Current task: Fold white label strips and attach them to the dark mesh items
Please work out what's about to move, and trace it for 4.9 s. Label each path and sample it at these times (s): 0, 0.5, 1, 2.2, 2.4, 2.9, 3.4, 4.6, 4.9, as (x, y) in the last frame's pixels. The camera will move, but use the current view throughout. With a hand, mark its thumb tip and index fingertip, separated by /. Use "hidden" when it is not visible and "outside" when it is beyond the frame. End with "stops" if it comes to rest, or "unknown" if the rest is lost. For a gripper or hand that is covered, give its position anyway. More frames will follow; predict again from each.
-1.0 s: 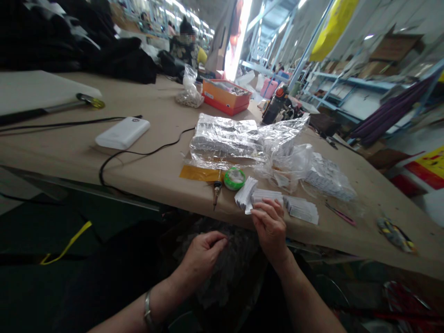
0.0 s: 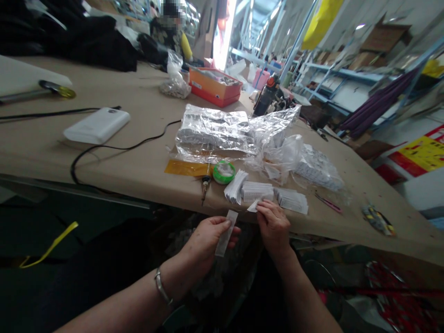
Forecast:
white label strips: (226, 233) (231, 237) (229, 238) (223, 242) (223, 241) (221, 237) (224, 248) (213, 252) (211, 255)
left hand: (235, 222)/(237, 224) (241, 225)/(243, 226) (238, 226)/(241, 228) (238, 232)/(238, 231) (234, 229)/(235, 228) (231, 228)/(231, 230) (233, 232)/(238, 239) (224, 234)/(227, 240) (228, 237)/(228, 244)
right hand: (260, 211)/(255, 209) (236, 243)/(230, 246) (266, 228)/(269, 210) (230, 248)/(224, 250) (230, 248)/(223, 250) (226, 249)/(218, 251) (234, 228)/(236, 229) (230, 236)/(227, 218) (221, 235)/(215, 222)

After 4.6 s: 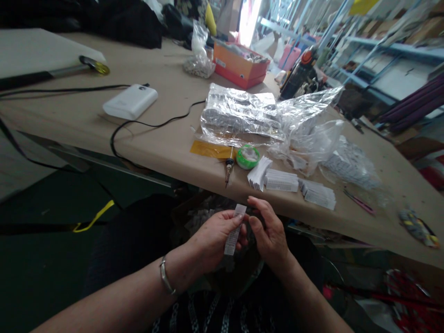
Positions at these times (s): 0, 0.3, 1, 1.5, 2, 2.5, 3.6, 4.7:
white label strips: (234, 231) (234, 234) (228, 233) (223, 202) (223, 199) (223, 197) hidden hidden
white label strips: hidden hidden hidden hidden hidden hidden (252, 204) (247, 223)
left hand: (246, 217)/(249, 222) (251, 220)/(250, 227) (241, 215)/(243, 224) (230, 201)/(232, 209) (222, 191)/(226, 196) (222, 188)/(227, 192) (250, 203)/(253, 209) (259, 215)/(262, 214)
right hand: (252, 219)/(250, 202) (243, 217)/(238, 204) (237, 209)/(238, 213) (228, 198)/(229, 201) (228, 193)/(228, 196) (229, 189)/(228, 192) (261, 220)/(254, 217) (252, 232)/(245, 236)

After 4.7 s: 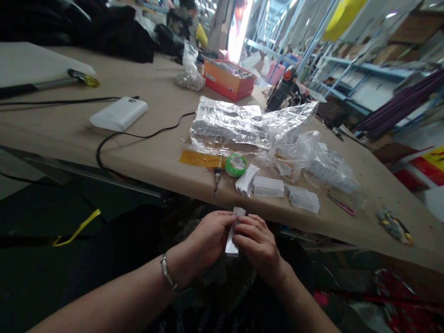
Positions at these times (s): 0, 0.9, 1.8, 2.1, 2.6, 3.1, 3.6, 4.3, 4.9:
white label strips: (234, 231) (233, 236) (227, 237) (226, 236) (226, 236) (230, 249) (229, 250) (224, 246) (221, 245)
left hand: (246, 222)/(249, 221) (240, 221)/(243, 224) (240, 225)/(240, 225) (240, 225)/(241, 226) (239, 222)/(240, 226) (243, 230)/(246, 236) (244, 233)/(244, 240) (235, 230)/(237, 237) (232, 229)/(233, 235)
right hand: (240, 240)/(233, 244) (294, 218)/(297, 204) (233, 239)/(226, 240) (232, 244)/(223, 244) (231, 244)/(223, 243) (243, 244)/(230, 222) (240, 236)/(231, 228) (233, 225)/(227, 216) (231, 221)/(232, 222)

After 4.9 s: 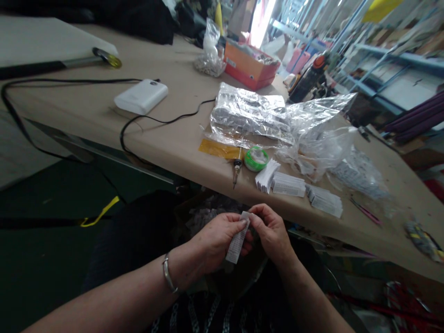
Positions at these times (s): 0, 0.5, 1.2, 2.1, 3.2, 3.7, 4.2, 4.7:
white label strips: (239, 238) (233, 224) (230, 201) (231, 199) hidden hidden hidden hidden
white label strips: hidden hidden hidden hidden (254, 213) (248, 225) (253, 228) (251, 229)
left hand: (251, 224)/(251, 230) (242, 212)/(245, 217) (230, 193)/(234, 199) (230, 191)/(233, 197) (261, 206)/(262, 208) (259, 216)/(258, 217) (264, 221)/(267, 220) (265, 220)/(265, 221)
right hand: (250, 216)/(249, 216) (243, 207)/(243, 213) (237, 195)/(236, 199) (237, 195)/(235, 196) (263, 231)/(256, 228) (284, 202)/(280, 196) (261, 234)/(254, 235) (255, 237)/(248, 239)

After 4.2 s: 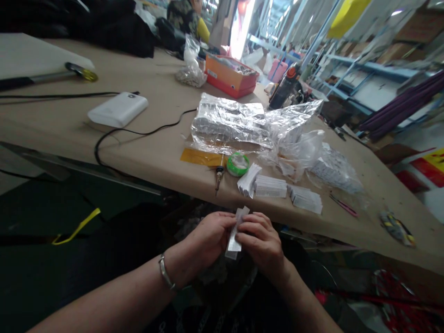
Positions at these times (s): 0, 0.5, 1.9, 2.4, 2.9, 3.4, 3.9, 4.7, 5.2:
white label strips: (236, 233) (235, 235) (229, 238) (228, 238) (229, 246) (222, 250) (221, 248) (217, 246) (212, 239)
left hand: (246, 225)/(250, 225) (247, 224)/(248, 226) (241, 225)/(241, 226) (241, 224)/(242, 227) (240, 227)/(243, 235) (238, 233)/(238, 240) (238, 231)/(236, 240) (232, 228)/(231, 236) (227, 222)/(226, 234)
right hand: (244, 239)/(237, 241) (239, 243)/(232, 245) (234, 243)/(226, 246) (234, 246)/(226, 247) (240, 221)/(242, 225) (234, 226)/(237, 229) (234, 231)/(229, 218) (231, 227)/(230, 214) (224, 219)/(227, 223)

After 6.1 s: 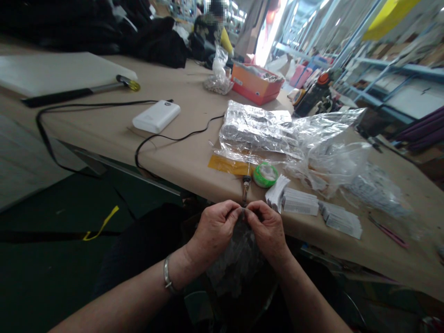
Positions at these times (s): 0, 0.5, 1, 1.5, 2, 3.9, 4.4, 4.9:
left hand: (241, 211)/(245, 216) (241, 206)/(244, 215) (235, 217)/(237, 208) (269, 225)/(269, 232) (285, 225)/(283, 230) (228, 263)/(223, 273) (230, 263)/(225, 274) (232, 262)/(225, 273)
right hand: (247, 211)/(246, 216) (248, 208)/(246, 213) (279, 221)/(278, 212) (281, 238)/(276, 236) (290, 239)/(291, 226) unknown

